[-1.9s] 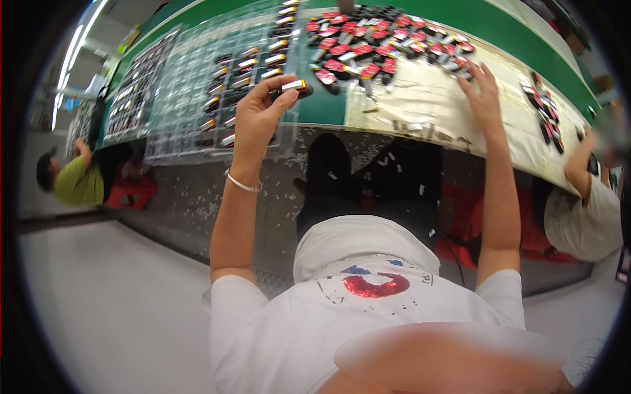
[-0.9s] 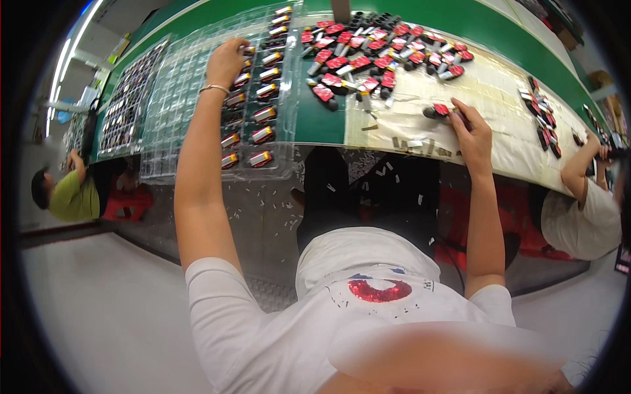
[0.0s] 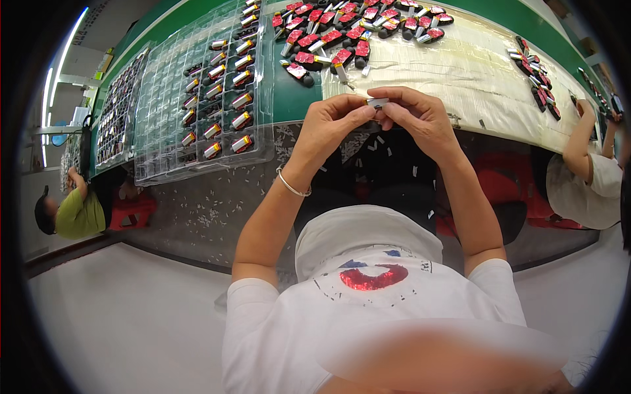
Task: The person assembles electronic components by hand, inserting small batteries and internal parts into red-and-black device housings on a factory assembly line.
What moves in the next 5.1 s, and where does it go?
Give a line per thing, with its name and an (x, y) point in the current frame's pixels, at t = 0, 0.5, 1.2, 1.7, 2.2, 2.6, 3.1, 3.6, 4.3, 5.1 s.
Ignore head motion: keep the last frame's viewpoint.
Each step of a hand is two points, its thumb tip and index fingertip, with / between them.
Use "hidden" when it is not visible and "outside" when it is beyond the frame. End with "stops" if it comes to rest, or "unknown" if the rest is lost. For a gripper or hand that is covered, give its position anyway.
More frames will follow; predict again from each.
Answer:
red-and-black module with battery: (375, 106) (376, 112) (371, 109) (369, 108) (368, 107) (362, 114) (361, 129) (362, 114) (356, 109) (360, 108)
left hand: (368, 111)/(372, 106) (367, 110)/(367, 109) (366, 107)/(366, 108) (361, 104)/(363, 106) (363, 103)/(362, 105) (359, 109)/(362, 114) (362, 108)/(373, 111) (369, 125)/(361, 99) (363, 115)/(359, 97) (362, 109)/(358, 98)
right hand: (386, 106)/(373, 96) (391, 108)/(373, 98) (388, 103)/(370, 94) (385, 103)/(368, 92) (382, 101)/(366, 92) (380, 105)/(377, 100) (381, 113)/(372, 96) (378, 106)/(372, 83) (380, 110)/(369, 95) (373, 113)/(365, 96)

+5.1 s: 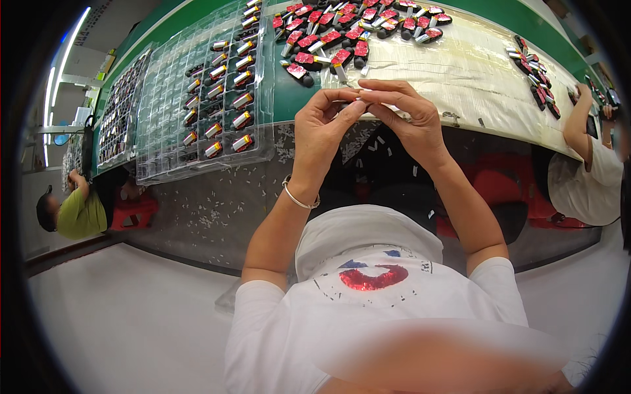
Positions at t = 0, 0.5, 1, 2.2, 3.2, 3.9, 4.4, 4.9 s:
red-and-black module with battery: (357, 103) (363, 106) (349, 101) (218, 37) (215, 34) (220, 45) stops
red-and-black module with battery: hidden hidden hidden (413, 61) (413, 59) (394, 89) (377, 103) (361, 108)
left hand: (360, 107)/(357, 96) (357, 113)/(358, 98) (349, 101)/(347, 89) (216, 33)/(221, 31) (219, 32)/(219, 24) (392, 98)/(392, 96) (368, 94)/(373, 96) (364, 94)/(365, 96)
right hand: (372, 110)/(364, 94) (376, 109)/(368, 93) (371, 94)/(362, 74) (407, 68)/(420, 60) (403, 59)/(409, 55) (403, 93)/(392, 77) (398, 99)/(376, 84) (383, 96)/(373, 84)

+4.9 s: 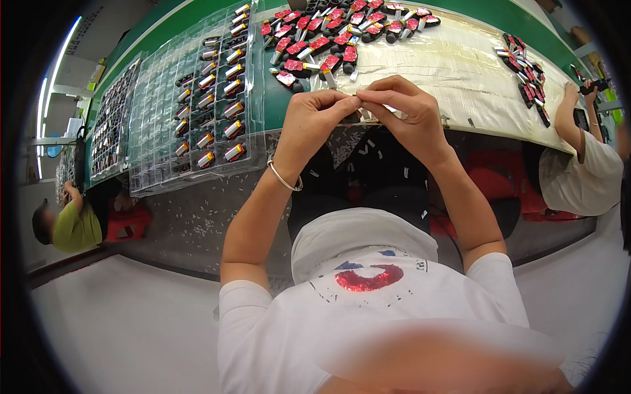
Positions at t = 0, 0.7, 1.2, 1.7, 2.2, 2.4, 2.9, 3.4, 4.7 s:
red-and-black module with battery: (352, 114) (359, 124) (358, 104) (352, 109) (352, 107) (355, 102) (296, 81) (192, 49) (214, 31)
left hand: (354, 100)/(355, 102) (363, 108)/(373, 116) (360, 118)/(356, 97) (355, 118)/(354, 100) (352, 110)/(349, 98) (355, 107)/(352, 95) (295, 90)/(295, 73) (196, 50)/(192, 47) (388, 104)/(390, 93)
right hand: (373, 102)/(363, 90) (383, 104)/(370, 94) (375, 104)/(372, 87) (372, 114)/(360, 98) (365, 115)/(356, 92) (372, 103)/(363, 83) (375, 53)/(380, 28) (392, 78)/(392, 62) (411, 82)/(413, 69)

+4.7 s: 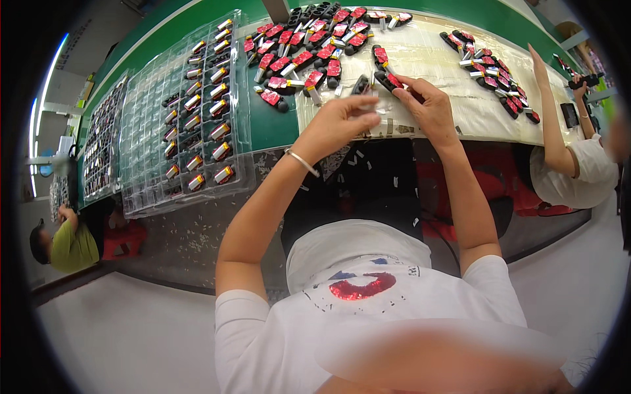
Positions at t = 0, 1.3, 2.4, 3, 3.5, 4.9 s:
red-and-black module with battery: (389, 82) (333, 149) (323, 157) (324, 160) (349, 157) (314, 147)
left hand: (374, 117)/(377, 104) (336, 128)/(340, 134) (326, 134)/(334, 140) (327, 134)/(338, 138) (337, 144)/(349, 138) (322, 149)/(319, 130)
right hand: (398, 92)/(399, 78) (360, 132)/(340, 120) (345, 133)/(341, 126) (372, 131)/(356, 124) (361, 130)/(350, 119) (347, 142)/(329, 128)

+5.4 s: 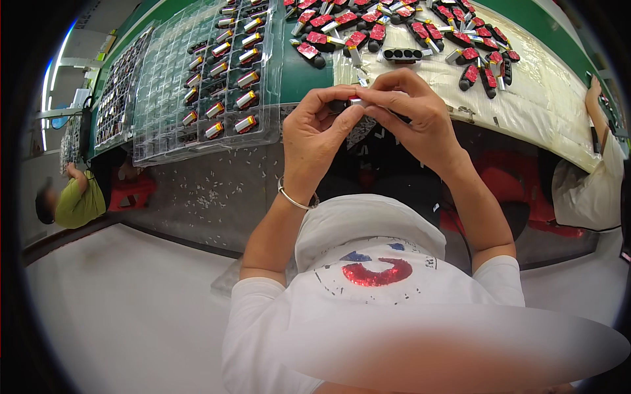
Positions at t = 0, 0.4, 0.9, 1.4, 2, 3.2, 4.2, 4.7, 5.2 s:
red-and-black module with battery: (350, 104) (370, 108) (322, 98) (168, 116) (168, 124) stops
red-and-black module with battery: (402, 55) (402, 55) (395, 59) (389, 61) (395, 52) (351, 116) (351, 136) (327, 137) (329, 130)
left hand: (361, 111)/(354, 90) (370, 120)/(365, 97) (320, 106)/(315, 81) (173, 115)/(167, 106) (167, 127)/(167, 117) (350, 103)/(355, 99) (352, 113)/(357, 111) (341, 108)/(344, 113) (341, 103)/(344, 108)
right hand: (373, 115)/(360, 91) (379, 113)/(367, 86) (389, 81)/(387, 55) (415, 66)/(410, 50) (423, 51)/(417, 43) (373, 95)/(351, 84) (381, 110)/(362, 95) (373, 113)/(350, 97) (372, 112)/(351, 94)

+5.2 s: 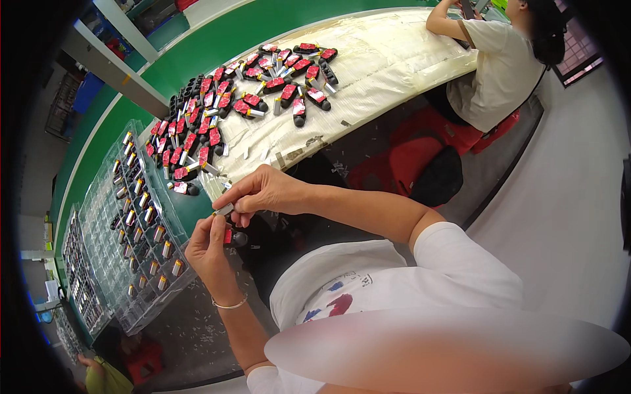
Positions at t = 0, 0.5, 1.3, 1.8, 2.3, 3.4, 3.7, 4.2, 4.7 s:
red-and-black module with battery: (233, 236) (231, 237) (245, 218) (254, 219) (246, 201) (242, 206) (241, 202) (240, 211) (147, 272)
red-and-black module with battery: (299, 110) (299, 110) (299, 110) (299, 110) (299, 110) (299, 110) (299, 110) (299, 110) (291, 120)
left hand: (218, 217)/(223, 218) (217, 218)/(222, 216) (224, 209)/(230, 209) (224, 214)/(234, 209) (219, 224)/(222, 201) (238, 221)/(222, 201) (232, 220)/(221, 211) (238, 221)/(224, 212) (147, 281)/(138, 276)
right hand: (240, 209)/(218, 206) (238, 207)/(218, 207) (238, 202)/(224, 200) (247, 199)/(235, 188) (236, 192)/(225, 185) (247, 209)/(226, 209) (243, 213)/(225, 195) (247, 207)/(232, 193) (300, 121)/(287, 103)

